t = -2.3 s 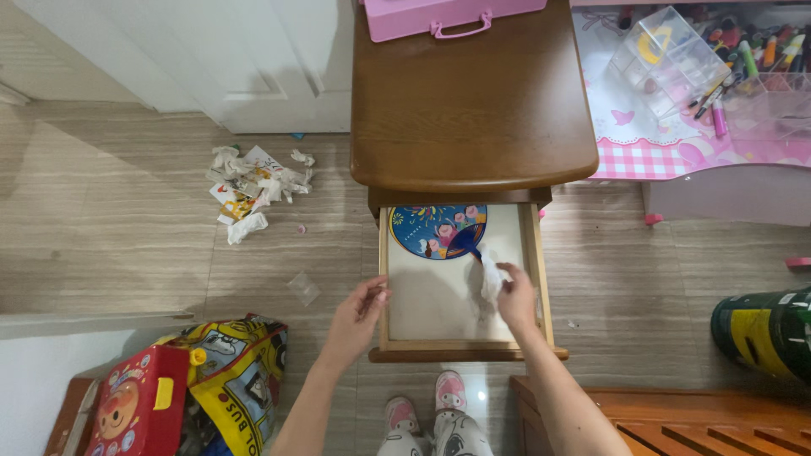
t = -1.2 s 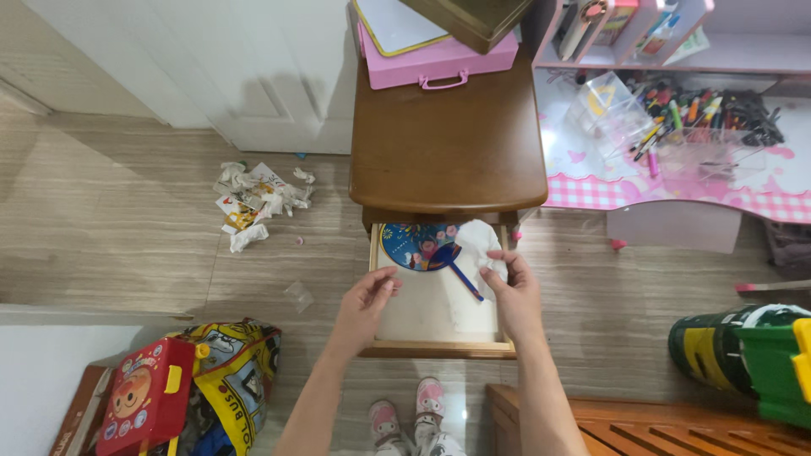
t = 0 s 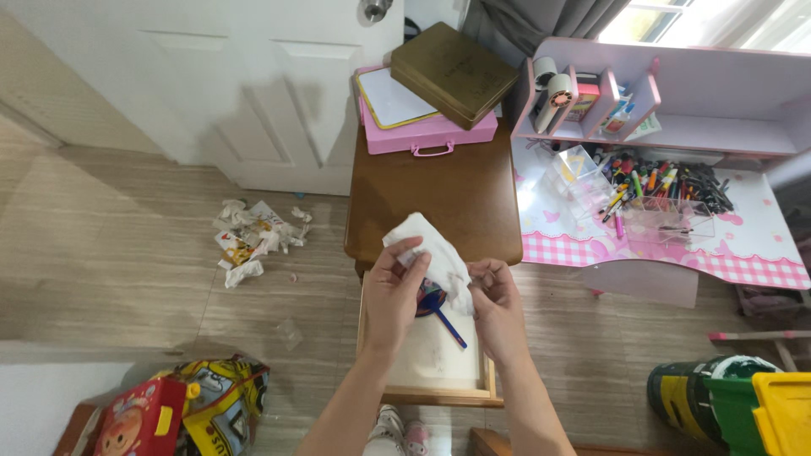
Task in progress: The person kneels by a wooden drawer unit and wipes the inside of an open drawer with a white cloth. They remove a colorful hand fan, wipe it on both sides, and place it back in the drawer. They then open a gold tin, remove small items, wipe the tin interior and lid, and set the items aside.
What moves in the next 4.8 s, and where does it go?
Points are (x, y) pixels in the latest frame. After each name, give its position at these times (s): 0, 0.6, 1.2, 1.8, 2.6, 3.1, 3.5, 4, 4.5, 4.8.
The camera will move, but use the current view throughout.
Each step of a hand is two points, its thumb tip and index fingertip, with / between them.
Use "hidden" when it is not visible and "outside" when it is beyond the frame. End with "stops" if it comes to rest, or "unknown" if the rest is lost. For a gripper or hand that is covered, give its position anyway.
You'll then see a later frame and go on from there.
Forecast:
white cloth: (433, 257) (437, 203) (457, 205) (512, 201) (569, 185) (557, 197) (543, 204) (548, 230) (538, 244) (538, 243)
gold tin base: (450, 84) (450, 84) (450, 84) (450, 84) (451, 81) (454, 87) (459, 110) (474, 192) (467, 228) (461, 220)
gold tin lid: (452, 70) (452, 70) (452, 70) (452, 70) (453, 71) (455, 75) (460, 98) (477, 183) (469, 221) (463, 214)
left hand: (424, 259)/(421, 243) (433, 211)/(427, 166) (447, 217)/(452, 170) (461, 147)/(458, 143) (458, 111)/(466, 128) (462, 106)/(453, 129) (447, 136)/(426, 152) (421, 211)/(415, 216) (416, 233)/(409, 238) (407, 212)/(400, 222)
right hand: (468, 285)/(475, 268) (457, 220)/(462, 207) (481, 224)/(474, 195) (525, 194)/(508, 190) (584, 178)/(568, 172) (569, 192)/(553, 187) (558, 198)/(544, 193) (559, 232)/(552, 228) (550, 244)/(544, 236) (546, 244)/(540, 238)

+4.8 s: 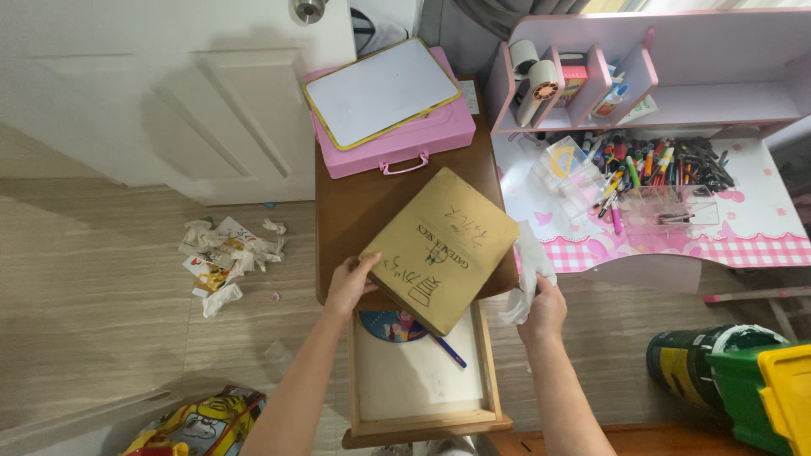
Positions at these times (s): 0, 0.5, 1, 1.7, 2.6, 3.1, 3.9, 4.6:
white cloth: (528, 271) (523, 276) (468, 250) (387, 271) (363, 260) (357, 256) stops
gold tin base: (440, 255) (430, 244) (427, 244) (427, 244) (428, 230) stops
gold tin lid: (441, 250) (430, 239) (426, 239) (426, 239) (426, 226) stops
left hand: (376, 253)/(371, 258) (358, 242)/(346, 234) (340, 282)/(338, 271) (378, 324)/(362, 295) (401, 310)/(379, 277) (401, 300)/(379, 276) (397, 299)/(383, 283) (396, 301)/(380, 285)
right hand: (538, 273)/(530, 264) (541, 272)/(529, 261) (464, 278)/(449, 253) (409, 313)/(391, 300) (403, 299)/(390, 276) (407, 295)/(388, 275) (402, 290)/(389, 273) (408, 296)/(394, 281)

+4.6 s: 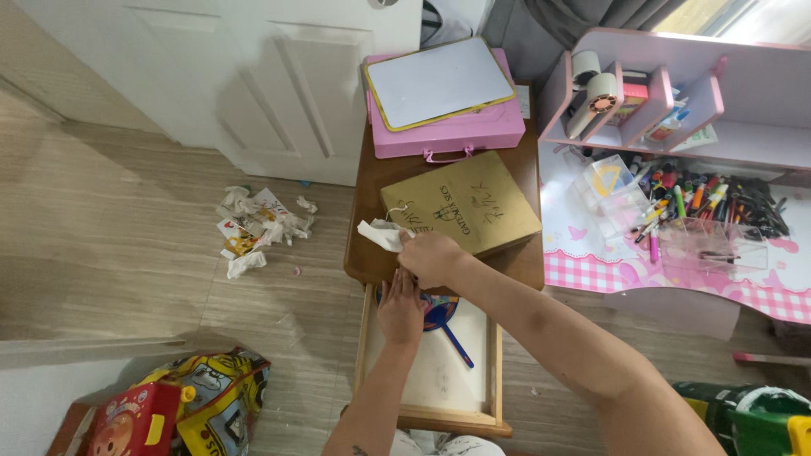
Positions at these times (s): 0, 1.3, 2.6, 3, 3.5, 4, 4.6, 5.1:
white cloth: (385, 234) (542, 186) (715, 183) (620, 132) (514, 151) (507, 167) (406, 268) (350, 272)
gold tin base: (460, 213) (461, 218) (420, 241) stops
gold tin lid: (460, 205) (534, 158) (583, 192) (506, 132) (443, 114) (430, 115) stops
left hand: (416, 284)/(404, 266) (429, 281)/(416, 263) (370, 282)/(361, 268) (372, 280)/(362, 268) (369, 273)/(361, 267) (371, 275)/(364, 264) (390, 243)/(371, 229) (331, 253)/(320, 229)
right hand: (430, 279)/(418, 262) (578, 220)/(574, 222) (680, 216)/(681, 206) (586, 163)/(593, 144) (506, 155)/(503, 141) (503, 182)/(502, 158) (415, 268)/(411, 235) (408, 265)/(420, 248)

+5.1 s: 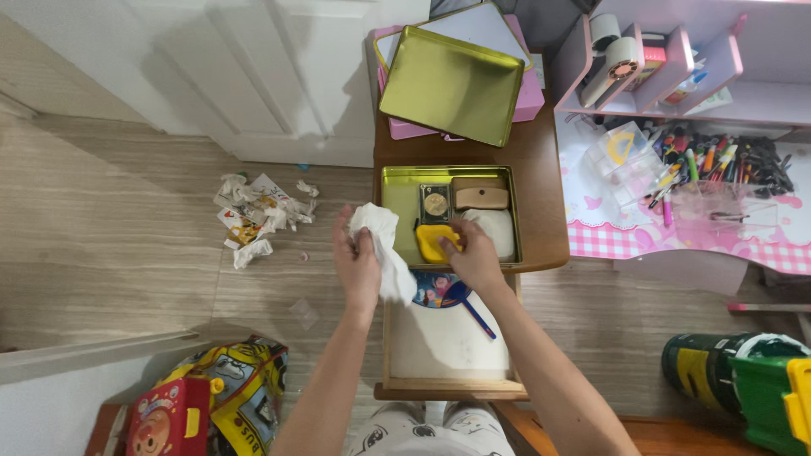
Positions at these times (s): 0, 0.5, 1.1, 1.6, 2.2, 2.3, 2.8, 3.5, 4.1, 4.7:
white cloth: (385, 251) (371, 269) (394, 248) (406, 237) (403, 235) (402, 236) (393, 244) (398, 247) (411, 241) (410, 238)
round yellow case: (436, 241) (424, 237) (477, 190) (541, 144) (536, 137) (542, 125) (553, 125) stops
brown leather pouch: (480, 194) (480, 194) (480, 194) (480, 194) (480, 194) (480, 194) (463, 190) (471, 193) (536, 205) (526, 198)
left hand: (366, 232)/(351, 209) (350, 239)/(356, 232) (375, 222)/(381, 214) (387, 210)/(392, 202) (384, 211)/(391, 204) (383, 212)/(391, 205) (373, 219)/(380, 210) (378, 223)/(385, 215) (394, 217)/(402, 209) (393, 215)/(400, 208)
right hand: (440, 240)/(450, 222) (420, 256)/(443, 226) (479, 200)/(493, 183) (536, 146)/(550, 148) (519, 154)/(531, 140) (504, 166)/(510, 154) (470, 203)/(468, 174) (478, 196)/(479, 182) (540, 195)/(547, 187) (520, 230)/(516, 209)

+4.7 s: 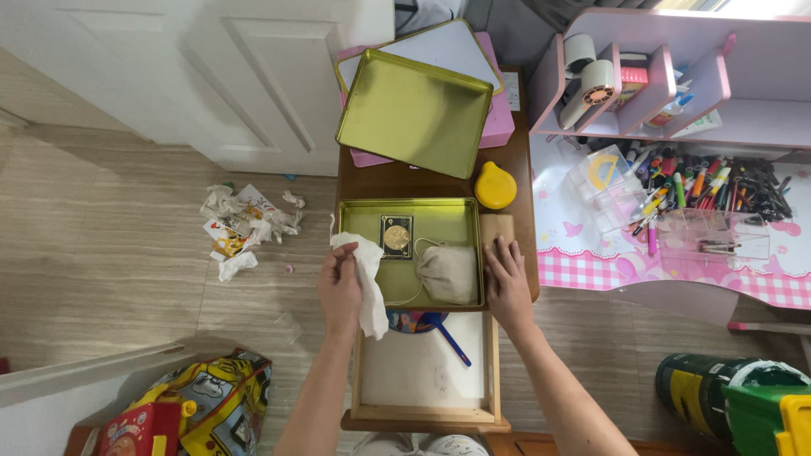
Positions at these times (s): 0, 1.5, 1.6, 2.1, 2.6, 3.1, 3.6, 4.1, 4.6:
white cloth: (367, 281) (361, 295) (363, 295) (373, 291) (377, 293) (361, 297) (338, 296) (345, 294) (369, 284)
brown leather pouch: (497, 236) (499, 211) stops
beige drawstring pouch: (446, 274) (444, 270) (443, 274) (461, 274) (523, 271) (516, 271) stops
gold coin in black case: (397, 237) (397, 237) (397, 237) (397, 237) (397, 237) (397, 237) (397, 236) (401, 244) (516, 210)
left hand: (350, 256)/(358, 249) (344, 268)/(352, 259) (345, 268)/(353, 260) (357, 265)/(363, 255) (360, 265)/(368, 255) (342, 270)/(350, 261) (317, 272)/(325, 262) (325, 267)/(333, 257) (351, 257)/(359, 248)
right hand: (490, 270)/(486, 248) (437, 295)/(429, 247) (439, 298)/(429, 251) (458, 276)/(463, 241) (515, 275)/(532, 240) (474, 248)/(493, 224) (374, 250)/(416, 216) (388, 270)/(417, 222) (500, 232)/(533, 194)

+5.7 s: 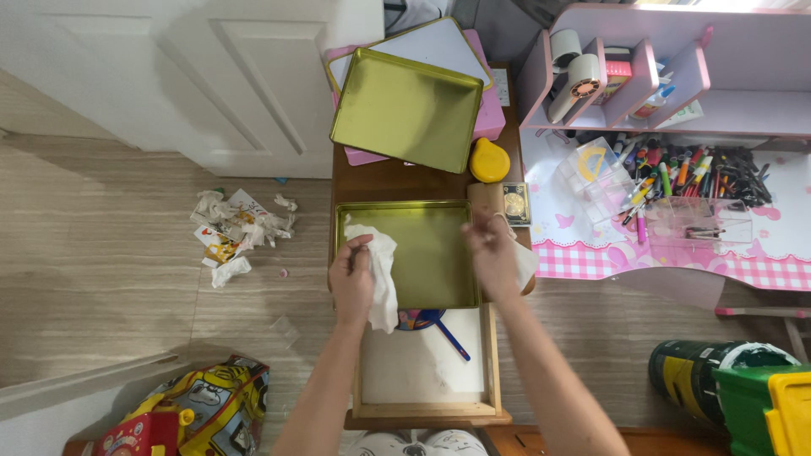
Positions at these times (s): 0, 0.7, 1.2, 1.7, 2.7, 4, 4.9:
white cloth: (379, 274) (420, 277) (430, 269) (432, 237) (378, 248) (428, 327) (390, 252)
gold tin base: (407, 255) (407, 255) (408, 256) (401, 263) (385, 258) (468, 262) (420, 219)
left hand: (365, 250)/(371, 240) (381, 265)/(374, 247) (349, 257)/(319, 240) (333, 259)/(326, 246) (290, 282)/(265, 241) (351, 311)/(326, 255) (286, 272)/(265, 214)
right hand: (467, 228)/(476, 211) (437, 271)/(432, 248) (438, 258)/(439, 236) (424, 250)/(437, 227) (351, 243)/(343, 202) (460, 332)/(420, 336) (414, 301)/(384, 253)

